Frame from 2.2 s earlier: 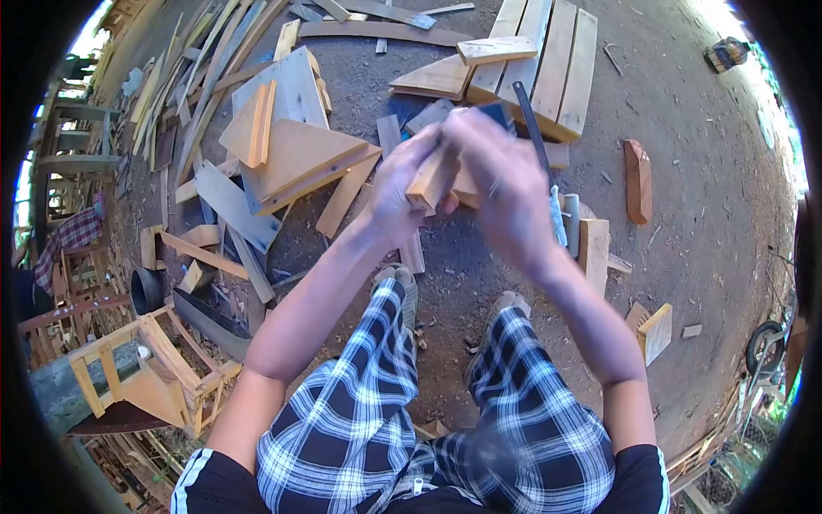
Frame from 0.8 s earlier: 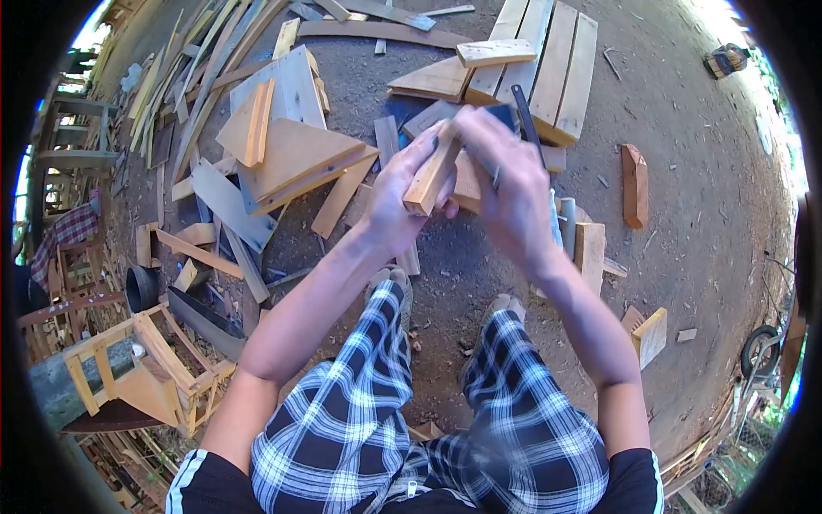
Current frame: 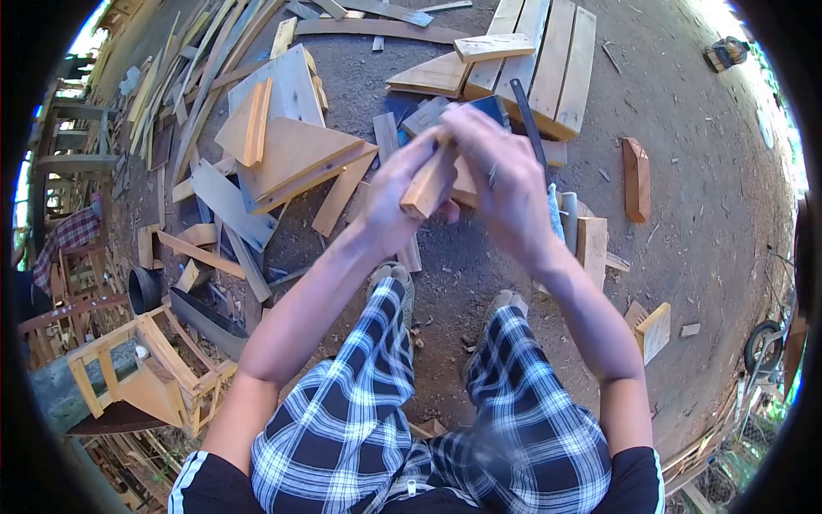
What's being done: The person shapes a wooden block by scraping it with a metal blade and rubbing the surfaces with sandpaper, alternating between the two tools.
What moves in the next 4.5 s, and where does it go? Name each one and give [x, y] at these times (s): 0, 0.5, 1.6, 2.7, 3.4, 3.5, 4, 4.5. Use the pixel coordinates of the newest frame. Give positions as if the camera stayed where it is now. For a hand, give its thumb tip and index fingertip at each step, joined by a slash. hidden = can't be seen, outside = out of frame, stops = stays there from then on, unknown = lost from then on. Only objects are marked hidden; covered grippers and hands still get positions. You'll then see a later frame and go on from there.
small light wooden block: [429, 177] [438, 128] [433, 168] [454, 114] [428, 123] [421, 175] stops
dark sandpaper sheet: [480, 120] [420, 185] [489, 114] [440, 164] [402, 175] [481, 111] [490, 120] [447, 162]
left hand: [419, 139]/[458, 137] [409, 129]/[444, 121] [419, 131]/[462, 130] [419, 116]/[454, 105] [397, 130]/[430, 125] [407, 139]/[446, 132] [407, 133]/[453, 143] [417, 136]/[447, 127]
right hand: [467, 163]/[449, 123] [434, 205]/[407, 176] [482, 127]/[476, 97] [458, 189]/[432, 149] [427, 203]/[394, 169] [475, 133]/[462, 101] [480, 135]/[471, 97] [451, 195]/[426, 158]

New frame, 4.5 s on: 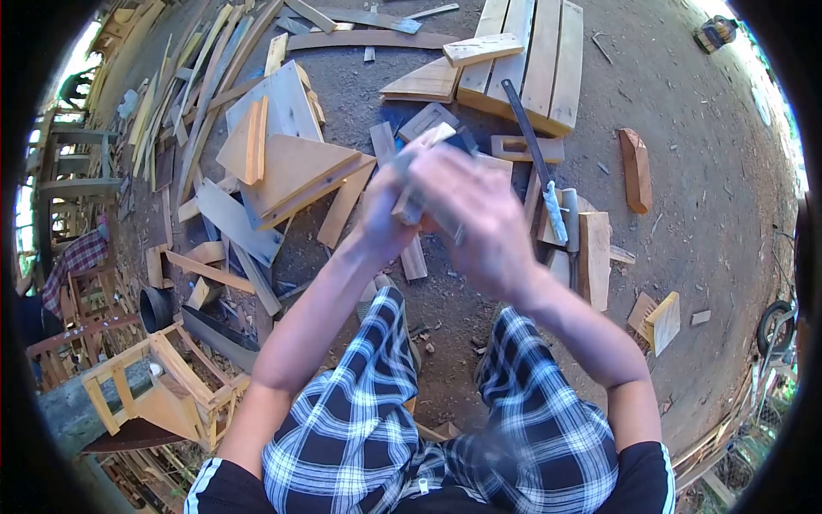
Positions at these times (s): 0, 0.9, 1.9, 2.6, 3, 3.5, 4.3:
small light wooden block: [419, 180] [420, 196] [426, 180] [417, 196] [434, 132] [419, 185] [423, 136]
dark sandpaper sheet: [439, 170] [453, 143] [466, 129] [444, 139] [421, 180] [460, 130] [402, 196]
left hand: [409, 146]/[439, 135] [403, 153]/[440, 137] [413, 157]/[446, 148] [387, 169]/[428, 177] [393, 155]/[432, 149] [405, 154]/[436, 158] [394, 139]/[426, 132]
right hand: [446, 202]/[418, 167] [453, 183]/[429, 140] [464, 153]/[456, 119] [454, 170]/[432, 137] [437, 211]/[409, 173] [461, 163]/[440, 126] [430, 220]/[400, 194]

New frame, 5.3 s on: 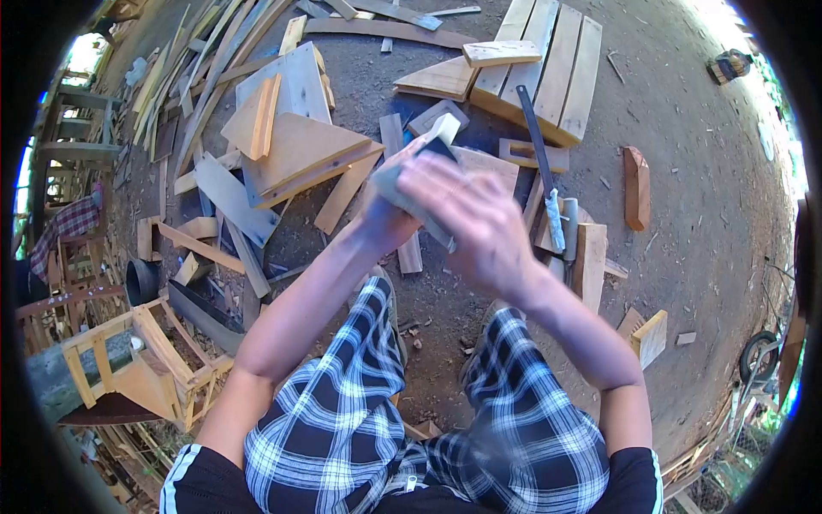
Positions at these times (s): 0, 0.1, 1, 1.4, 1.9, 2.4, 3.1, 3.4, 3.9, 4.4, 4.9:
small light wooden block: [441, 132] [429, 177] [429, 182] [443, 173] [435, 174] [452, 135] [453, 194] [499, 178] [487, 162] [455, 180] [434, 178]
dark sandpaper sheet: [415, 186] [465, 124] [456, 120] [503, 109] [486, 142] [423, 183] [506, 148] [489, 162] [502, 185] [499, 148] [470, 146]
left hand: [406, 146]/[436, 147] [422, 140]/[449, 152] [417, 143]/[449, 152] [431, 142]/[465, 142] [422, 149]/[464, 159] [416, 153]/[447, 157] [449, 177]/[466, 171] [455, 199]/[471, 159] [488, 187]/[482, 169] [458, 160]/[485, 164] [422, 140]/[445, 162]
right hand: [440, 207]/[411, 175] [471, 159]/[456, 116] [452, 161]/[440, 125] [498, 121]/[498, 107] [476, 158]/[473, 127] [442, 211]/[420, 176] [499, 162]/[487, 164] [489, 183]/[472, 179] [482, 193]/[471, 188] [507, 174]/[496, 127] [451, 189]/[438, 148]

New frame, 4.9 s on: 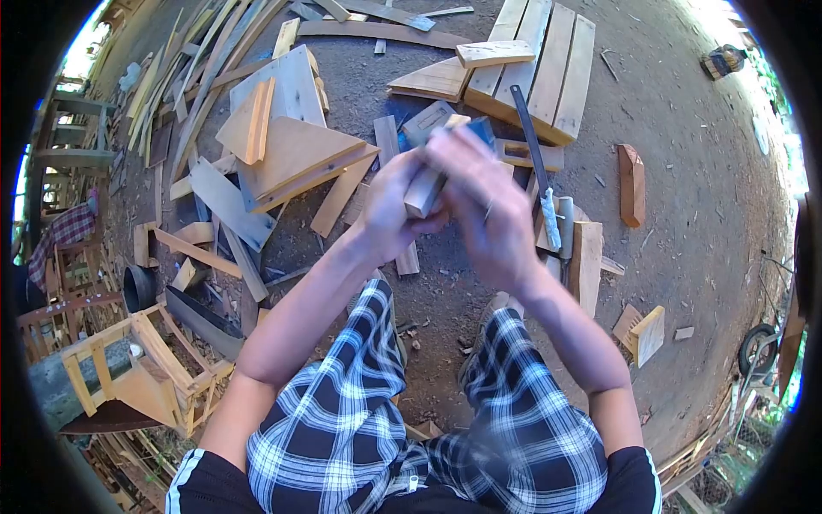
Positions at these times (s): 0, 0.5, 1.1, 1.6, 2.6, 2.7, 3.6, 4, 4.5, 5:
small light wooden block: [429, 180] [443, 129] [441, 177] [428, 181] [432, 171] [439, 141] [446, 138] [450, 183] [426, 179] [432, 189]
dark sandpaper sheet: [465, 148] [431, 182] [514, 121] [478, 143] [475, 130] [417, 193] [422, 185] [497, 118] [472, 141] [472, 130]
left hand: [416, 142]/[441, 164] [413, 133]/[438, 153] [431, 154]/[467, 170] [417, 159]/[453, 161] [420, 148]/[453, 146] [406, 151]/[434, 144] [402, 148]/[435, 143] [430, 156]/[458, 153] [411, 155]/[442, 158] [423, 165]/[453, 160]
right hand: [447, 191]/[434, 151] [432, 218]/[402, 181] [508, 132]/[505, 113] [456, 188]/[449, 145] [463, 165]/[458, 124] [435, 223]/[406, 186] [429, 217]/[407, 186] [486, 134]/[485, 109] [451, 178]/[444, 141] [463, 160]/[449, 129]

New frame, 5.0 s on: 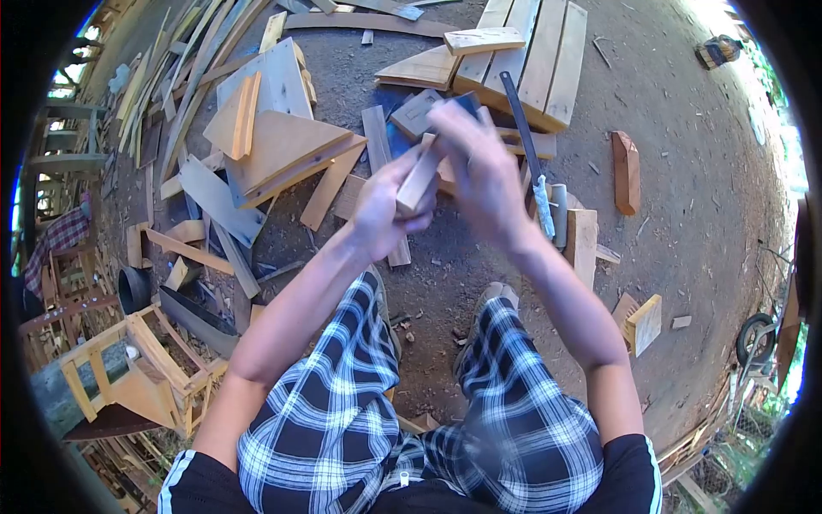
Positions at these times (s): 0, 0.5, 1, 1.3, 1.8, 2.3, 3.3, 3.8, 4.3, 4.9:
small light wooden block: [419, 177] [419, 170] [409, 176] [410, 177] [427, 162] [427, 124] [421, 124] [428, 166] [417, 116] [432, 164]
dark sandpaper sheet: [459, 116] [461, 116] [441, 131] [438, 128] [491, 109] [414, 157] [406, 161] [453, 101] [404, 154] [483, 105]
left hand: [409, 153]/[441, 148] [402, 146]/[431, 162] [393, 144]/[420, 139] [400, 142]/[426, 134] [412, 142]/[449, 152] [390, 134]/[420, 133] [389, 142]/[416, 132] [420, 135]/[446, 135] [391, 118]/[426, 106] [423, 137]/[443, 139]
right hand: [450, 147]/[435, 116] [441, 153]/[430, 120] [431, 171]/[415, 139] [430, 176]/[415, 134] [484, 122]/[481, 103] [414, 198]/[405, 155] [418, 197]/[394, 162] [445, 120]/[444, 90] [412, 173]/[401, 135] [477, 118]/[459, 116]

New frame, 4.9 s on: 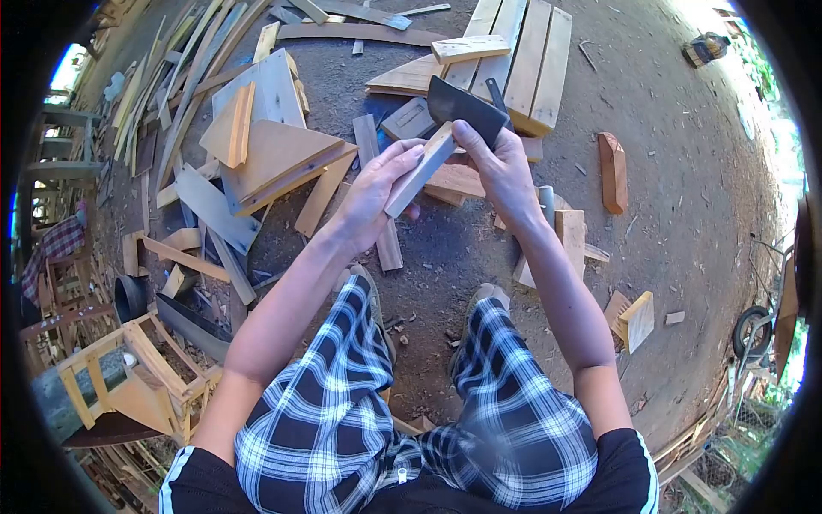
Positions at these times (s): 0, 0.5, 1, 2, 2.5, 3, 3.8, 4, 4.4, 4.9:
small light wooden block: [420, 170] [418, 179] [382, 133] [394, 166] [393, 165] [390, 176] [392, 142] [395, 138] [390, 176] [389, 166]
dark sandpaper sheet: [467, 112] [442, 134] [446, 145] [421, 119] [477, 101] [437, 138] [372, 196] [390, 176] [396, 175] [444, 114]
left hand: [411, 144]/[430, 145] [420, 164]/[424, 165] [363, 113]/[397, 113] [375, 139]/[413, 123] [378, 136]/[415, 136] [385, 139]/[415, 131] [370, 136]/[398, 126] [385, 134]/[422, 124] [379, 145]/[408, 138] [372, 138]/[404, 125]
right hand: [462, 124]/[445, 123] [453, 144]/[445, 135] [471, 143]/[464, 139] [432, 153]/[407, 118] [470, 127]/[467, 114] [438, 164]/[412, 127] [407, 204]/[368, 177] [413, 194]/[378, 166] [413, 183]/[389, 156] [444, 134]/[441, 99]

